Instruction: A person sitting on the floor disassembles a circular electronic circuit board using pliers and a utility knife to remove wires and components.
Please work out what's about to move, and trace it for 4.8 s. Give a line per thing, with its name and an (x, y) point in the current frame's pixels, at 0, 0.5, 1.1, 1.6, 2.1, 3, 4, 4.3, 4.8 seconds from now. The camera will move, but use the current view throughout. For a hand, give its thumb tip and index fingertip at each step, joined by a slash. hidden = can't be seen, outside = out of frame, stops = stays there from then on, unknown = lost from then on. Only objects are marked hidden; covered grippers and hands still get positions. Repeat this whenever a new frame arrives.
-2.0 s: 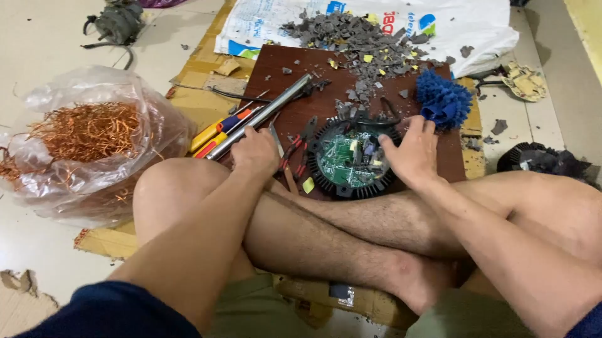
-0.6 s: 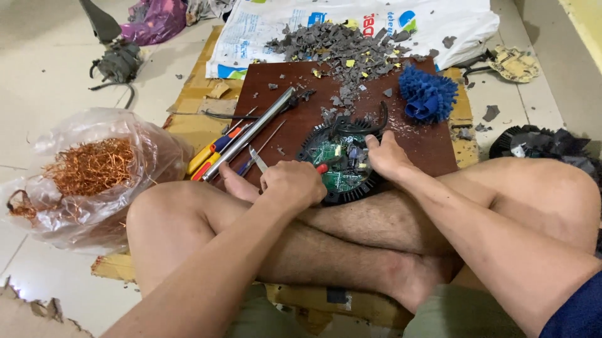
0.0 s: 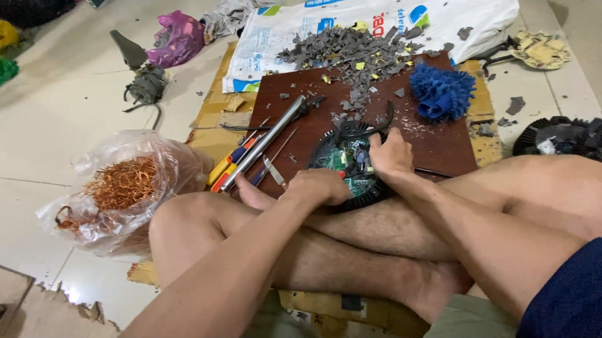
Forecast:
round black finned housing with green circuit board: (351, 166) (352, 163) (358, 145) (383, 123) (372, 129) stops
pliers with red and black handles: (340, 176) (336, 194) (342, 178) (340, 171) (328, 178) (297, 169) stops
small circuit board piece with yellow transformer: hidden hidden hidden (366, 150) (376, 158) (330, 181) (336, 186) (342, 187) (336, 186)
left hand: (337, 187)/(323, 189) (344, 190)/(340, 209) (349, 168)/(361, 184) (342, 187)/(337, 178) (327, 193)/(329, 194) (330, 189)/(324, 164) (332, 202)/(327, 184) (331, 191)/(328, 180) (333, 193)/(329, 181)
right hand: (376, 134)/(387, 138) (376, 130)/(384, 135) (388, 118)/(406, 119) (403, 131)/(432, 133) (376, 164)/(377, 150) (335, 177)/(334, 179) (347, 172)/(349, 181) (345, 173)/(346, 182) (340, 169)/(344, 173)

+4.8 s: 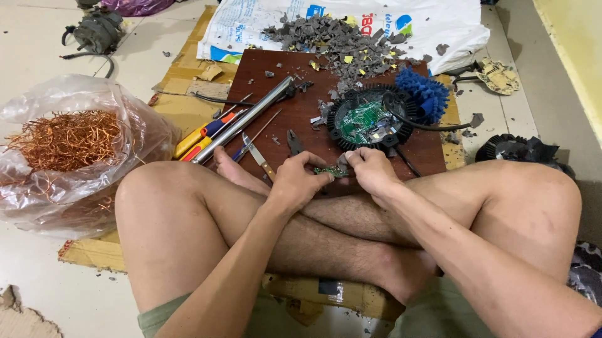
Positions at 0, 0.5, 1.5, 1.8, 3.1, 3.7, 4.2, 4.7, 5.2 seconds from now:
small circuit board piece with yellow transformer: (330, 171) (326, 174) (330, 177) (332, 175) (335, 167) (331, 166) (319, 153) (329, 162) (321, 162)
left hand: (331, 177)/(325, 166) (326, 182)/(325, 167) (325, 175)/(323, 163) (320, 173)/(321, 164) (339, 178)/(325, 166) (334, 180)/(324, 168) (320, 157)/(314, 155) (321, 161)/(325, 160) (320, 158)/(318, 164)
right hand: (336, 155)/(336, 160) (343, 151)/(344, 156) (335, 175)/(333, 169) (340, 165)/(338, 160) (334, 157)/(337, 161) (333, 164)/(337, 170) (346, 152)/(349, 145) (335, 154)/(335, 160) (361, 125)/(360, 163)

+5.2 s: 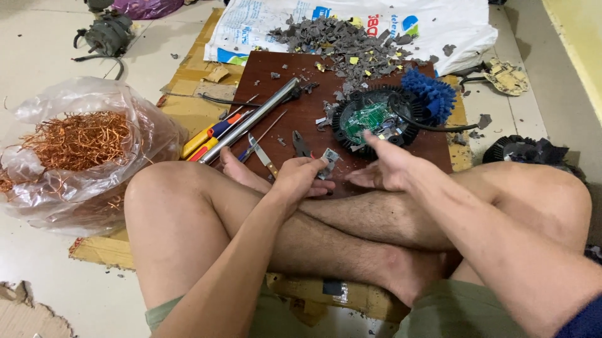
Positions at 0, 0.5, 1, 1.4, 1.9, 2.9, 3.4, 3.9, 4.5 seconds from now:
round black finned housing with green circuit board: (376, 120) (428, 118) (462, 126) stops
small circuit board piece with yellow transformer: (327, 162) (328, 165) (330, 167) (328, 167) (357, 165) (357, 171) (356, 171) (356, 171) (353, 176)
thin screwdriver with blue handle: (257, 143) (257, 143) (257, 143) (257, 143) (268, 130) (331, 184) (337, 184) (343, 189) (333, 190)
blue chenille cloth: (431, 95) (452, 90) (468, 86) stops
left hand: (327, 158)/(324, 164) (325, 163)/(325, 167) (326, 164)/(325, 167) (322, 163)/(322, 166) (273, 151)/(262, 144) (321, 195)/(325, 201) (331, 192)/(335, 194) (350, 208)/(346, 210) (326, 208)/(331, 205)
right hand: (367, 126)/(366, 163) (429, 126)/(422, 139) (386, 145)/(406, 149) (363, 142)/(364, 143) (360, 171)/(362, 163) (363, 175)/(362, 168) (362, 176)/(363, 166) (362, 176)/(362, 167) (359, 180)/(358, 173)

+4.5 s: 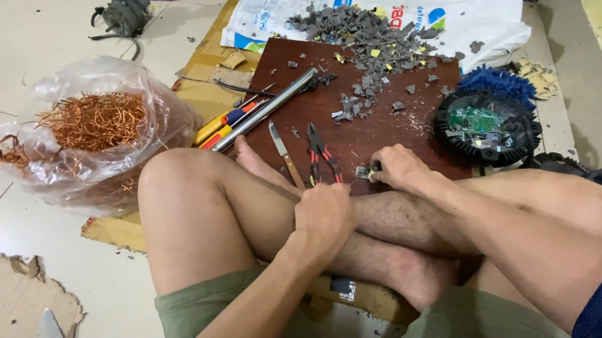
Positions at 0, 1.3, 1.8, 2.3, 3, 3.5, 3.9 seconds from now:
small circuit board piece with yellow transformer: (367, 173) (367, 171) (362, 168) (362, 171) (381, 169) (377, 168) (375, 171)
thin screwdriver with blue handle: (349, 187) (347, 178) (343, 186) (342, 185) (349, 182) (353, 185) (360, 178)
left hand: (339, 204)/(344, 201) (343, 183)/(351, 183) (335, 192)/(345, 192) (336, 190)/(345, 187) (346, 194)/(349, 187) (346, 191)/(353, 192) (355, 190)/(358, 190)
right hand: (373, 178)/(372, 170) (373, 177)/(379, 167) (367, 171)/(377, 167) (369, 173)/(373, 167) (387, 159)/(389, 149) (379, 168)/(379, 161) (382, 170)/(377, 165)

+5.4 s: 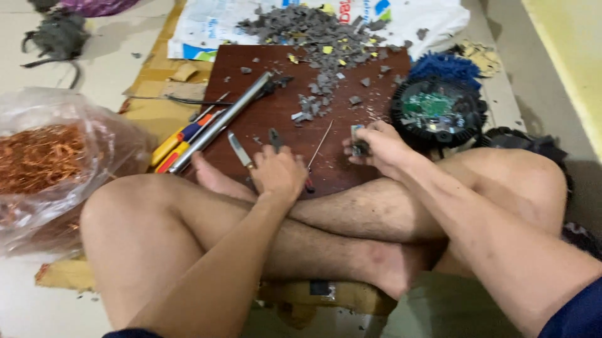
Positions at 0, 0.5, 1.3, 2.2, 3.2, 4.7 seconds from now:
pliers with red and black handles: (277, 148) (280, 148) (326, 161) (342, 173) (327, 169) (328, 158)
small circuit board piece with yellow transformer: (358, 141) (351, 137) (358, 137) (358, 134) (359, 135) (371, 138)
left hand: (299, 159)/(287, 158) (299, 162)/(271, 161) (321, 171)/(311, 173) (352, 179)/(362, 178) (338, 188)/(335, 187) (312, 173)/(307, 156)
right hand: (353, 139)/(360, 132) (339, 145)/(344, 145) (353, 128)/(350, 139) (361, 114)/(365, 115) (357, 116)/(360, 113) (350, 130)/(356, 135)

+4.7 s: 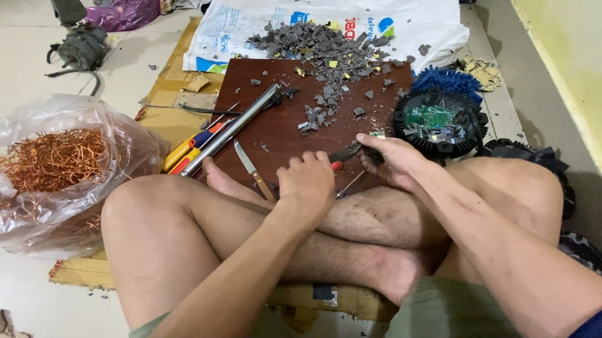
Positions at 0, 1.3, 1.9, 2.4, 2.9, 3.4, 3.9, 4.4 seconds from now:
pliers with red and black handles: (334, 163) (335, 168) (328, 171) (331, 171) (339, 191) (361, 194) (362, 200) (348, 193)
small circuit board piece with yellow transformer: (375, 146) (381, 147) (373, 150) (362, 154) (361, 151) (366, 145) (375, 140) hidden
left hand: (318, 177)/(314, 161) (331, 177)/(317, 162) (334, 176)/(313, 159) (332, 176)/(316, 180) (346, 199)/(349, 198) (371, 201)/(375, 198) (367, 205)/(374, 203) (357, 193)/(365, 181)
right hand: (356, 138)/(362, 143) (395, 126)/(376, 137) (380, 127)/(369, 143) (361, 132)/(359, 148) (354, 145)/(355, 148) (367, 134)/(359, 146) (363, 128)/(359, 149) (381, 125)/(369, 144)

